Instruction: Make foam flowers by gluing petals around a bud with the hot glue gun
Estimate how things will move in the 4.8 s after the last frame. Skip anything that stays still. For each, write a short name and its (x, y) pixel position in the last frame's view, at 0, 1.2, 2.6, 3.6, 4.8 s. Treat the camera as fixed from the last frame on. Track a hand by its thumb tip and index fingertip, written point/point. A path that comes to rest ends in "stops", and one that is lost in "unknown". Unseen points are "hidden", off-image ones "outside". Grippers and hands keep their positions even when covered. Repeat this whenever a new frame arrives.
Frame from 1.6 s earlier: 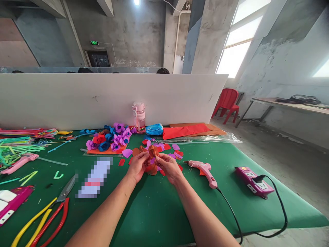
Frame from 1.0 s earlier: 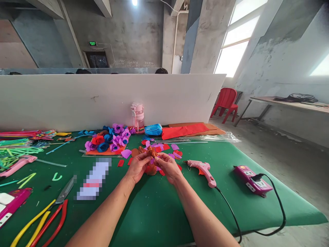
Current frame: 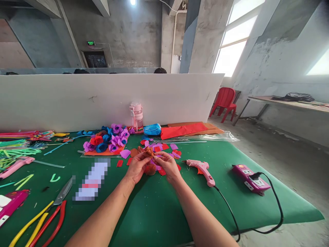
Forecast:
pink hot glue gun with black cord: (202, 167) (202, 167) (176, 167) (174, 166) (198, 157)
left hand: (152, 157)/(151, 153) (151, 158)/(150, 154) (157, 164)/(156, 162) (158, 164)/(157, 161) (153, 160)/(154, 157)
right hand: (154, 157)/(154, 155) (198, 158)/(198, 153) (177, 179)/(179, 183) (175, 179)/(174, 178) (196, 162)/(199, 166)

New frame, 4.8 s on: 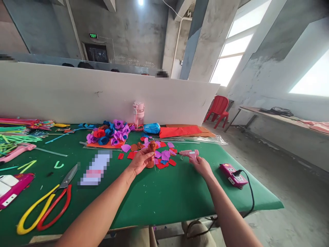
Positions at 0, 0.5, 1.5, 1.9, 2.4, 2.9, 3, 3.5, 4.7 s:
left hand: (154, 153)/(155, 151) (152, 150)/(153, 148) (151, 150)/(150, 149) (152, 151)/(152, 145) (148, 147)/(147, 145) (148, 148)/(148, 149) (147, 148)/(148, 149) (146, 147)/(146, 145) (144, 147)/(145, 148)
right hand: (190, 159)/(192, 163) (155, 147)/(153, 148) (162, 143)/(159, 146) (153, 150)/(151, 148) (156, 148)/(157, 149) (152, 153)/(153, 153) stops

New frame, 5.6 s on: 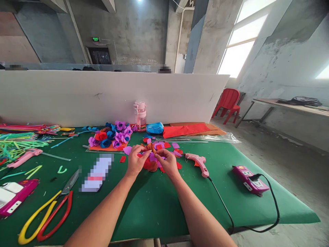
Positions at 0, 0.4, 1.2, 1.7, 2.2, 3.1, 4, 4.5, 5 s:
brown foam flower bud: (151, 148) (153, 148) (151, 148) (151, 148) (150, 149) (144, 148) (158, 147) (154, 147) (153, 153)
left hand: (149, 150)/(147, 153) (147, 149)/(146, 147) (149, 152)/(151, 152) (153, 154)/(155, 152) (153, 153)/(154, 153) (149, 150)/(147, 147) (147, 150)/(149, 152) (146, 151)/(147, 149) (145, 151)/(151, 150)
right hand: (155, 154)/(156, 155) (155, 154)/(155, 155) (156, 154)/(155, 157) (155, 154)/(154, 158) (154, 155)/(153, 159) (151, 159)/(148, 150) (161, 152)/(158, 155) (158, 153)/(156, 154) (156, 156)/(154, 158)

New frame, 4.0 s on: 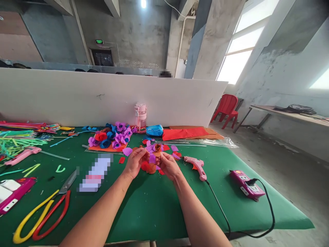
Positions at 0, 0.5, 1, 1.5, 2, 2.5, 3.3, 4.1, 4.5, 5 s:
brown foam flower bud: (157, 149) (154, 149) (153, 154) (152, 155) (152, 154) (156, 149) (151, 159) (151, 150) (149, 150) (147, 149)
left hand: (147, 151)/(149, 153) (146, 152)/(147, 151) (145, 153)/(151, 152) (147, 154)/(150, 154) (148, 154)/(150, 155) (145, 150)/(147, 150) (148, 152)/(148, 157) (154, 157)/(155, 154) (153, 154)/(152, 151) (153, 154)/(151, 151)
right hand: (160, 154)/(157, 157) (158, 155)/(156, 156) (156, 157)/(154, 160) (155, 157)/(154, 160) (155, 158)/(154, 160) (159, 155)/(159, 153) (155, 161)/(154, 158) (156, 157)/(156, 156) (155, 156)/(156, 155) (186, 157)/(188, 154)

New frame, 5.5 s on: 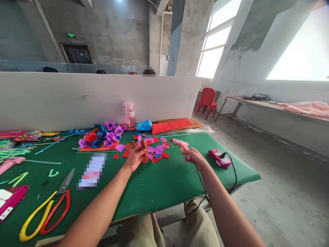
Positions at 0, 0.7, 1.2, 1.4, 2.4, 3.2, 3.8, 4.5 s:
pink hot glue gun with black cord: (184, 145) (162, 148) (162, 148) (161, 149) (162, 149) stops
right hand: (183, 150)/(184, 150) (163, 158)/(162, 153) (162, 159)/(161, 152) (162, 159)/(161, 152) (163, 158)/(162, 158) stops

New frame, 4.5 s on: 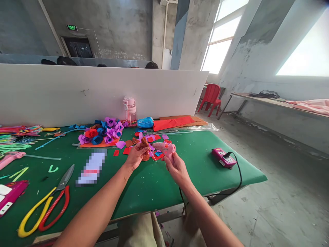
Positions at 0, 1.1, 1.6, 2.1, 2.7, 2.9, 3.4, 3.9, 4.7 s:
brown foam flower bud: (144, 143) (145, 142) (146, 142) (141, 142) (137, 137) (143, 139) (143, 140) (145, 137) (144, 143)
pink hot glue gun with black cord: (167, 148) (167, 148) (168, 148) (185, 143) stops
left hand: (149, 148)/(148, 145) (149, 148)/(149, 145) (149, 148)/(149, 145) (147, 146)/(146, 145) (140, 142)/(140, 141) (145, 144)/(145, 142) (141, 142)/(140, 136) (136, 137)/(137, 138) (137, 138)/(140, 141)
right hand: (165, 157)/(164, 157) (165, 157)/(164, 160) (165, 157)/(164, 160) (183, 143)/(183, 147) (142, 146)/(139, 141) (144, 146)/(143, 143) (146, 146)/(144, 145) stops

